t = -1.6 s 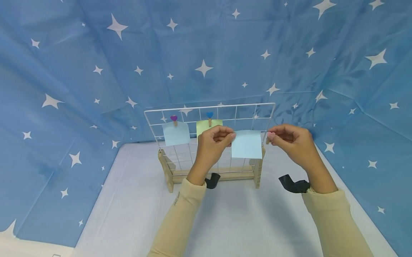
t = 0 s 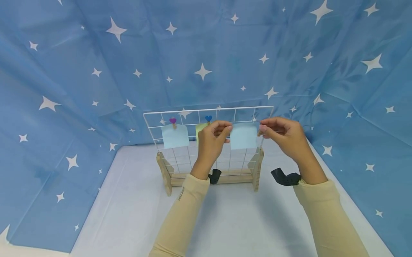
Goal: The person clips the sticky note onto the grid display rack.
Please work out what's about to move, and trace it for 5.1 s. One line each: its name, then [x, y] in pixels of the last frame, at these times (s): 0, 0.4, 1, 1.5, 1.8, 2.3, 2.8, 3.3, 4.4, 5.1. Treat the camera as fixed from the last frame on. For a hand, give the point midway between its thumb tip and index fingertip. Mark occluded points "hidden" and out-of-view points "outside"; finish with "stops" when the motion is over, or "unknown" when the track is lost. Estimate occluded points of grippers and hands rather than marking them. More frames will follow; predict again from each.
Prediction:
wooden clip with pink heart: [261, 131] [260, 128] [257, 125] [254, 121] [251, 120] [245, 120] stops
left hand: [235, 127] [236, 126] [236, 124] [236, 125] [236, 125] [236, 125] [236, 124] [233, 127] [199, 151] [174, 178]
right hand: [265, 127] [264, 124] [262, 122] [260, 119] [257, 117] [248, 118] [247, 117] [252, 121] [263, 141] [265, 166]

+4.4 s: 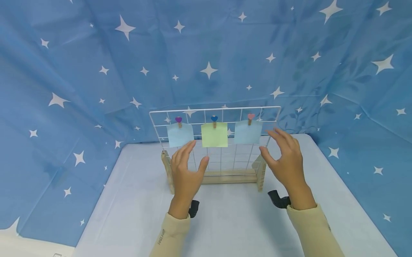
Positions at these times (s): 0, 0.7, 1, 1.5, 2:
left hand: [205, 150] [179, 176] [176, 186] [175, 195] [173, 203]
right hand: [269, 141] [271, 166] [271, 176] [273, 185] [281, 193]

